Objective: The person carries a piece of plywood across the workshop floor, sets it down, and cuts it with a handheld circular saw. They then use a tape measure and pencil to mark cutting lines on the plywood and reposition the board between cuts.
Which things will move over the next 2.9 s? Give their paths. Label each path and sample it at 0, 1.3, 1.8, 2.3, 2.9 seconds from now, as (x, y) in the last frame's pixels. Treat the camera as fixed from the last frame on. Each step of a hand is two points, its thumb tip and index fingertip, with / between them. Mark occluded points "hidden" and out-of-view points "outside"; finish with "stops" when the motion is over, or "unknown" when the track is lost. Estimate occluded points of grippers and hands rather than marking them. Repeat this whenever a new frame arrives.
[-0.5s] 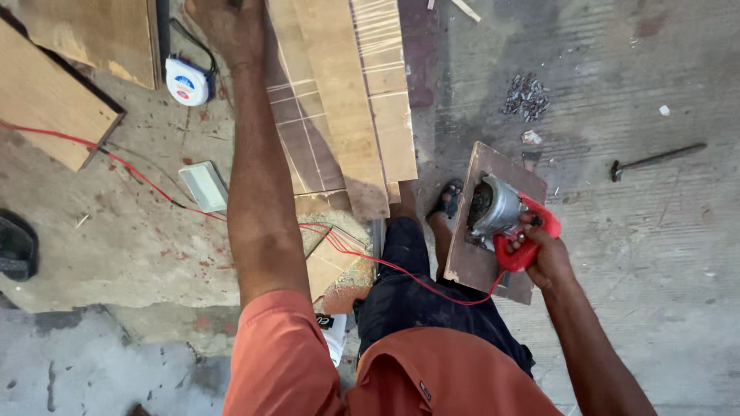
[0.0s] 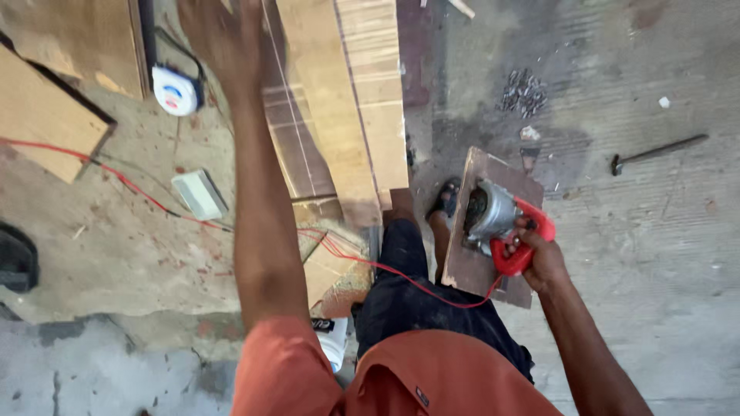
red circular saw with wooden base plate: (499, 224) (490, 223) (488, 231) (486, 230) (484, 225)
long narrow plywood strip: (330, 102) (353, 122) (361, 145) (361, 146) (354, 122)
left hand: outside (370, 102)/(327, 67) (362, 100)/(321, 82) (360, 97)/(321, 83) (362, 95)/(322, 68)
right hand: (522, 232)/(519, 221) (504, 237)/(503, 226) (502, 245)/(502, 235) (499, 244)/(499, 232) (497, 239)/(499, 227)

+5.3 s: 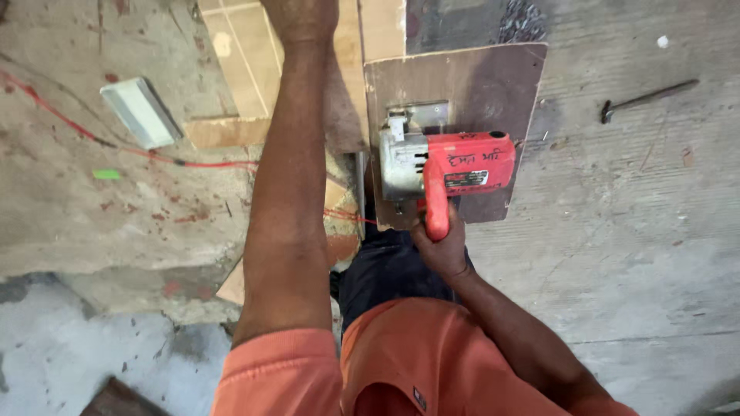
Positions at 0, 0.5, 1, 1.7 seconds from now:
red circular saw with wooden base plate: (445, 159) (447, 139) (449, 128) (450, 113)
right hand: (417, 224)/(425, 210) (420, 201)/(430, 188) (421, 191)/(431, 176) (423, 177)/(431, 165)

